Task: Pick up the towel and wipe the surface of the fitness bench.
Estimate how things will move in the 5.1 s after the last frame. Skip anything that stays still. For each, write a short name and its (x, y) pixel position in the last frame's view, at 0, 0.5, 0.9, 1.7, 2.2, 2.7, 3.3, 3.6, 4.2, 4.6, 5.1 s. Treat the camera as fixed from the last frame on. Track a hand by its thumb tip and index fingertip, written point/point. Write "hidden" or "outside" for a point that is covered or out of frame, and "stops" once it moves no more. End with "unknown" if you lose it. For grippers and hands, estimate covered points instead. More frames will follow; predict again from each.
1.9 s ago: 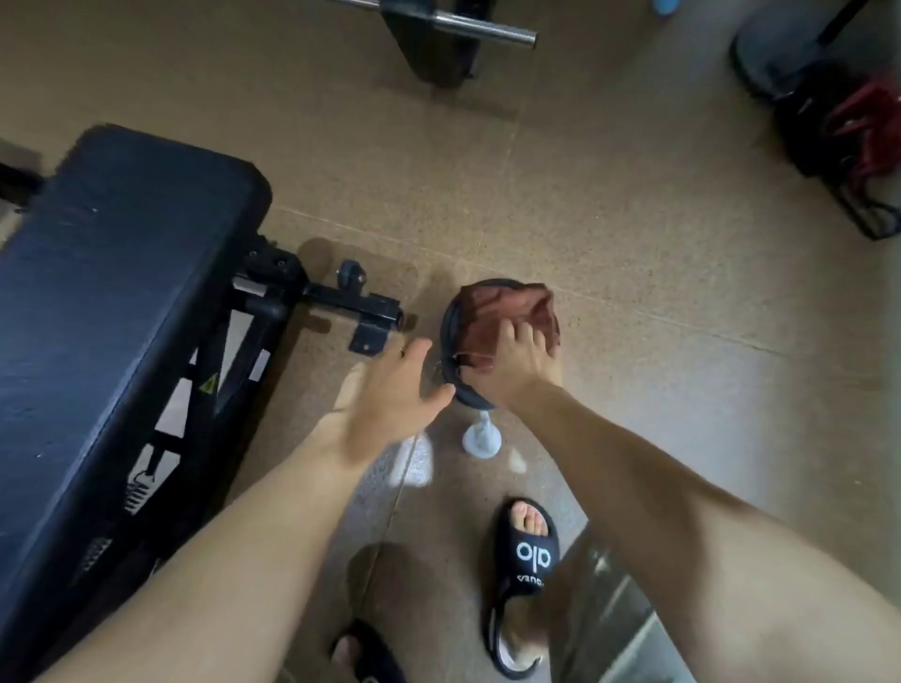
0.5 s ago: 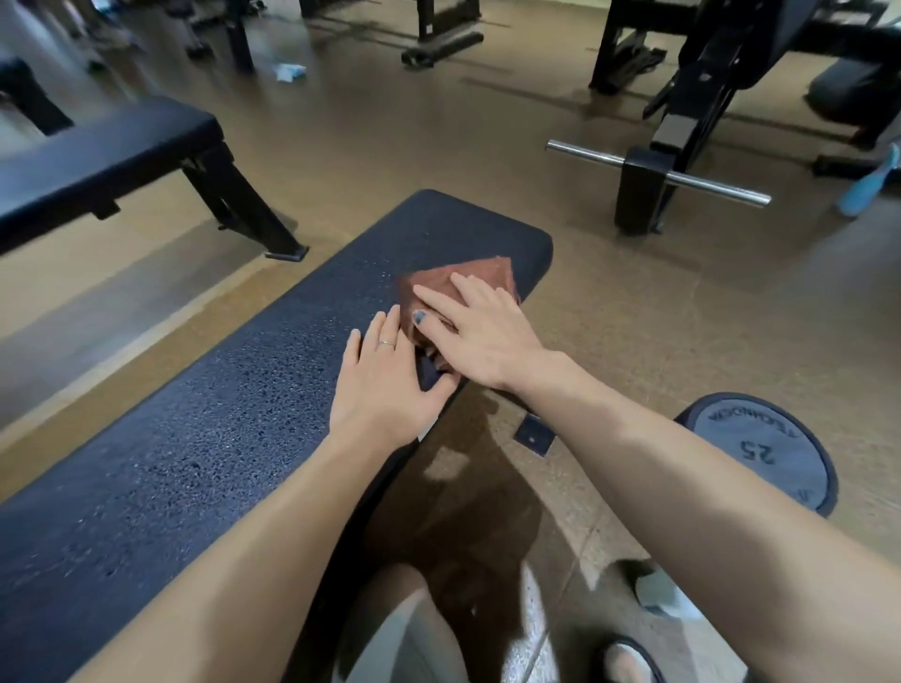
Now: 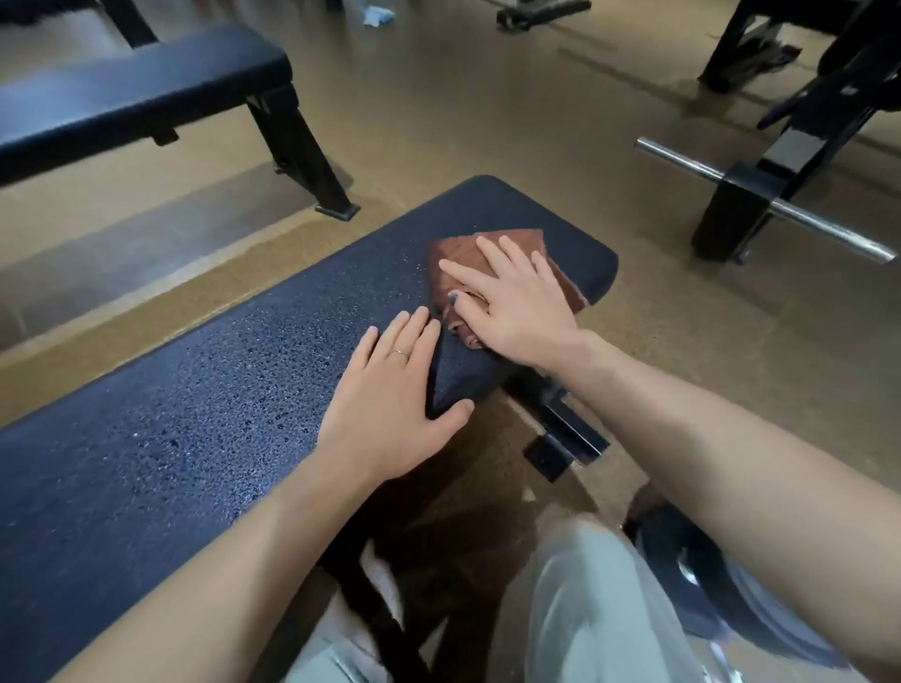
brown folded towel: (503, 279) (500, 296) (478, 251) (487, 294) (407, 259) (501, 203) (413, 256) (439, 217) (554, 231) (492, 193) (521, 207)
left hand: (471, 393)/(435, 311) (477, 396)/(431, 314) (476, 396)/(432, 317) (475, 401)/(418, 336) (478, 393)/(389, 323) (479, 393)/(388, 325) (479, 396)/(391, 329) (479, 401)/(391, 332) (481, 398)/(394, 333) (478, 404)/(394, 338) (481, 397)/(392, 330)
right hand: (460, 290)/(446, 261) (477, 335)/(443, 305) (446, 270)/(424, 246) (442, 320)/(425, 287) (375, 291)/(346, 270) (475, 222)/(460, 202) (383, 292)/(354, 266) (400, 231)/(387, 212) (544, 242)/(544, 211) (460, 212)/(450, 195) (517, 217)/(499, 200)

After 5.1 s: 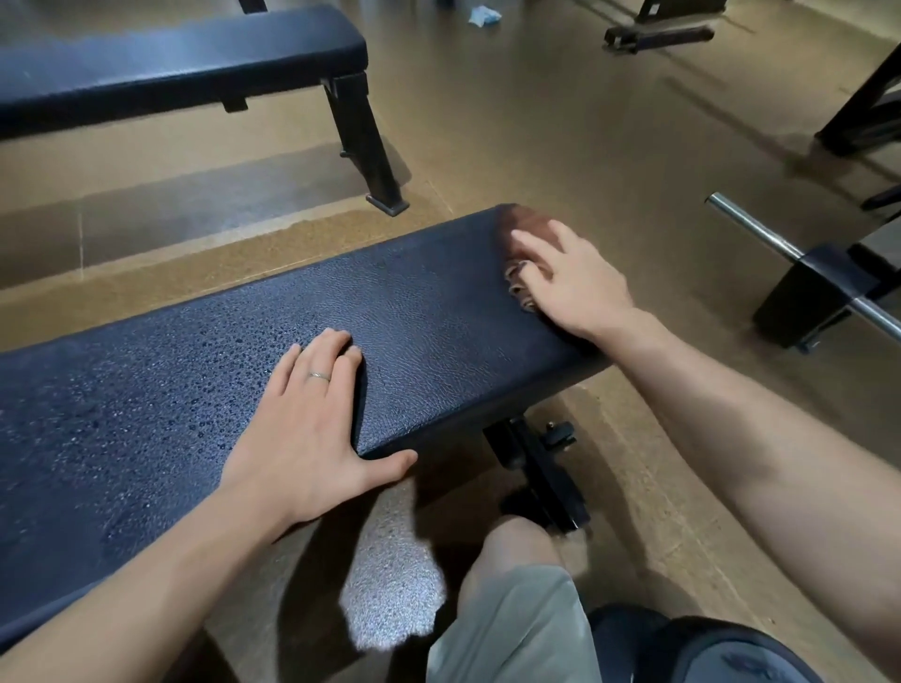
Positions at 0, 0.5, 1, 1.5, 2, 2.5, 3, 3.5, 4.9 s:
brown folded towel: (535, 251) (560, 293) (563, 284) (503, 226) (471, 233) (525, 231) (440, 356) (349, 379) (184, 446)
left hand: (417, 457)/(354, 356) (418, 455)/(352, 354) (417, 455)/(353, 354) (415, 457)/(355, 357) (417, 456)/(353, 360) (416, 459)/(352, 358) (380, 459)/(328, 351) (225, 526)/(181, 406) (82, 562)/(58, 426)
right hand: (526, 262)/(515, 238) (533, 306)/(526, 280) (554, 298)/(557, 268) (466, 207)/(466, 213) (427, 239)/(417, 227) (525, 222)/(519, 208) (391, 400)/(389, 351) (297, 418)/(301, 370) (139, 507)/(130, 447)

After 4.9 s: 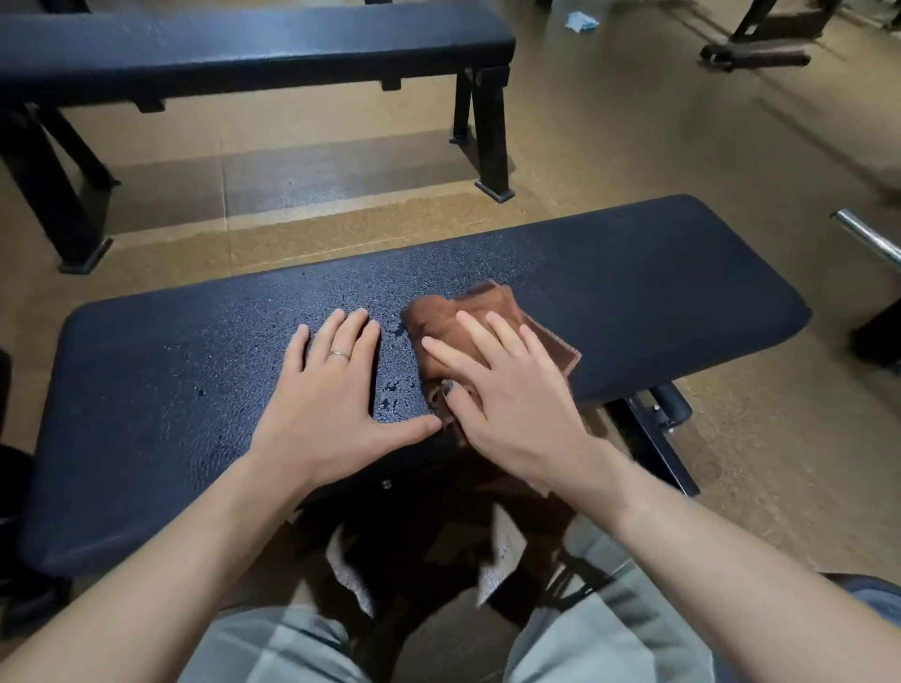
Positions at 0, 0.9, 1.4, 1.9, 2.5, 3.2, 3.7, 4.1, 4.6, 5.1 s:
brown folded towel: (484, 346) (489, 249) (566, 234) (590, 254) (615, 321) (422, 356) (438, 349) (447, 285) (325, 277) (530, 245)
left hand: (441, 413)/(373, 321) (444, 414)/(375, 319) (442, 416)/(375, 320) (441, 418)/(375, 317) (437, 417)/(374, 317) (244, 354)/(224, 331) (237, 360)/(224, 336) (232, 359)/(223, 328) stops
right hand: (454, 387)/(433, 343) (448, 251)/(441, 238) (531, 230)/(526, 221) (561, 262)/(549, 241) (579, 336)/(572, 306) (367, 393)/(369, 344) (379, 387)/(390, 337) (411, 294)/(414, 264) (262, 296)/(264, 264) (478, 229)/(489, 235)

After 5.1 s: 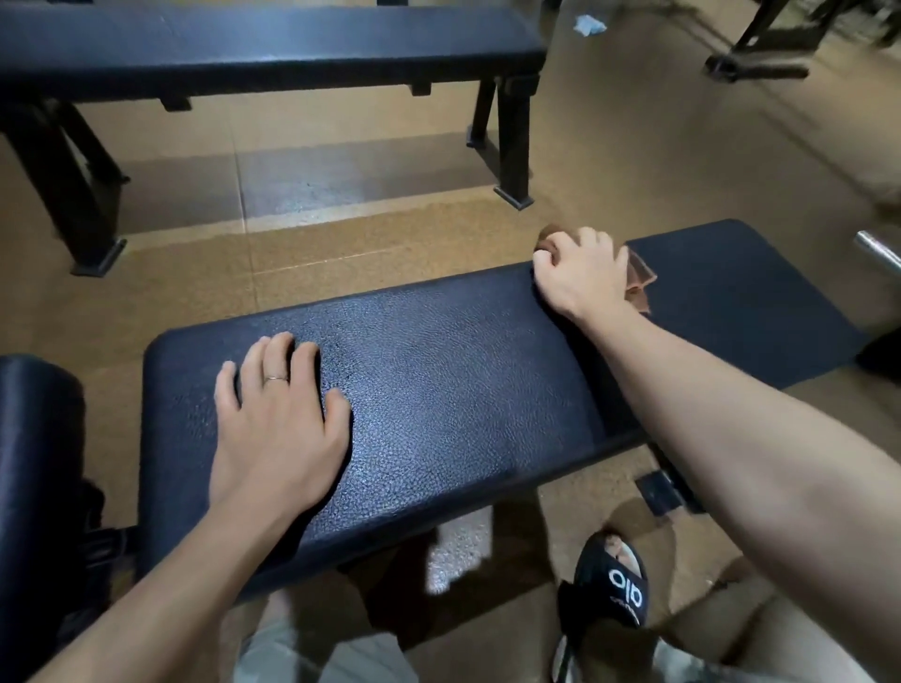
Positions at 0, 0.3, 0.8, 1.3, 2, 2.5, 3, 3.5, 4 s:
brown folded towel: (597, 270) (419, 299) (520, 308) (620, 386) (472, 399) (566, 272) (403, 303) (295, 372) (286, 362)
left hand: (330, 390)/(307, 356) (329, 391)/(305, 355) (328, 392)/(307, 356) (328, 394)/(308, 358) (323, 391)/(305, 353) (312, 390)/(297, 352) (318, 391)/(294, 353) (175, 431)/(167, 405) (169, 438)/(128, 404)
right hand: (548, 254)/(551, 257) (359, 313)/(360, 293) (469, 325)/(471, 291) (572, 406)/(577, 362) (421, 445)/(406, 396) (540, 271)/(523, 253) (383, 325)/(355, 292) (251, 427)/(228, 376) (231, 390)/(223, 341)

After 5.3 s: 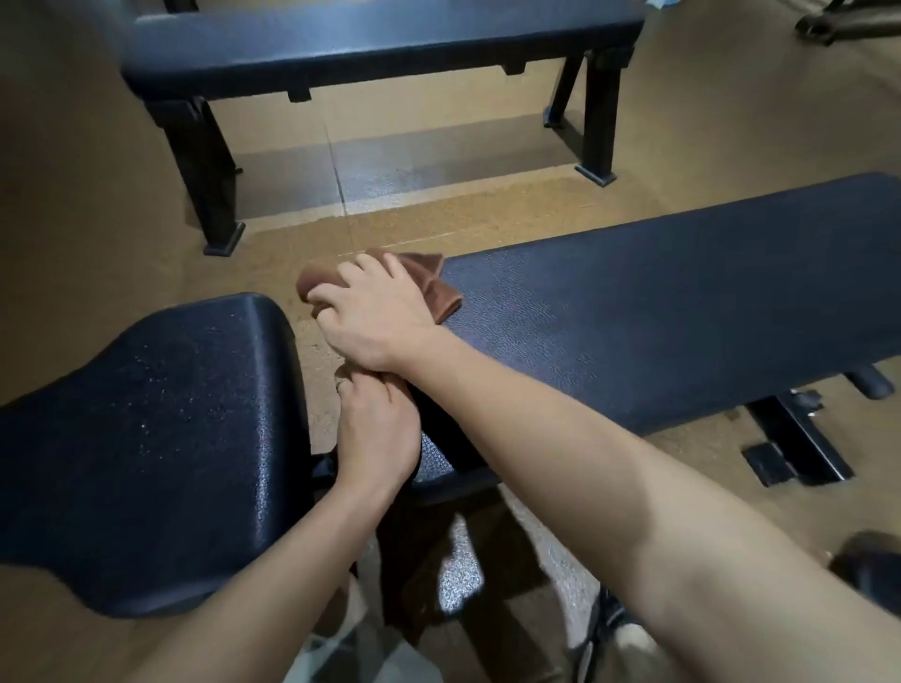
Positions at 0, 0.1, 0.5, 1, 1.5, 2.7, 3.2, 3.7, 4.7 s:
brown folded towel: (387, 286) (387, 285) (568, 256) (642, 347) (564, 381) (560, 275) (430, 365) (409, 402) (380, 322)
left hand: (379, 385)/(364, 375) (381, 376)/(357, 358) (383, 361)/(345, 337) (382, 362)/(346, 336) (382, 362)/(348, 337) (382, 360)/(353, 336) (279, 425)/(260, 372) (274, 425)/(255, 370) (271, 430)/(258, 372)
right hand: (330, 309)/(321, 300) (347, 306)/(333, 296) (511, 258)/(504, 242) (610, 379)/(594, 333) (542, 431)/(523, 378) (513, 287)/(501, 252) (395, 417)/(366, 375) (371, 491)/(373, 465) (333, 386)/(343, 363)

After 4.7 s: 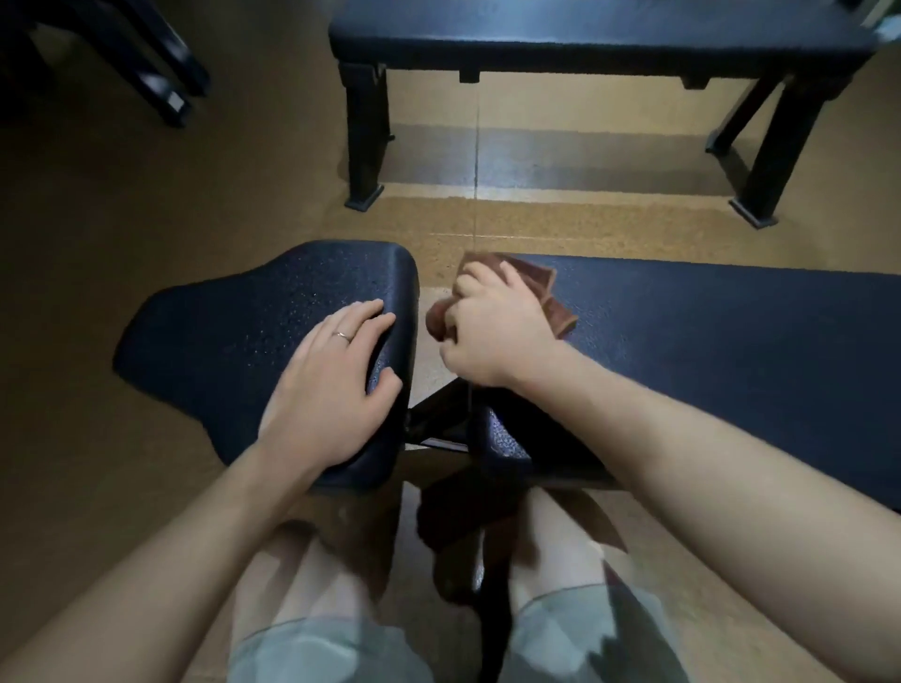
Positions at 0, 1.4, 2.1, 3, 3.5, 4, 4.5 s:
brown folded towel: (503, 300) (518, 367) (608, 374) (514, 307) (340, 333) (367, 273) (375, 260)
left hand: (386, 366)/(388, 312) (386, 369)/(383, 313) (370, 344)/(375, 298) (275, 289)/(268, 258) stops
right hand: (445, 346)/(456, 329) (471, 383)/(471, 343) (553, 348)/(577, 315) (470, 333)/(474, 302) (305, 386)/(312, 332) (337, 300)/(348, 260) (348, 280)/(361, 245)

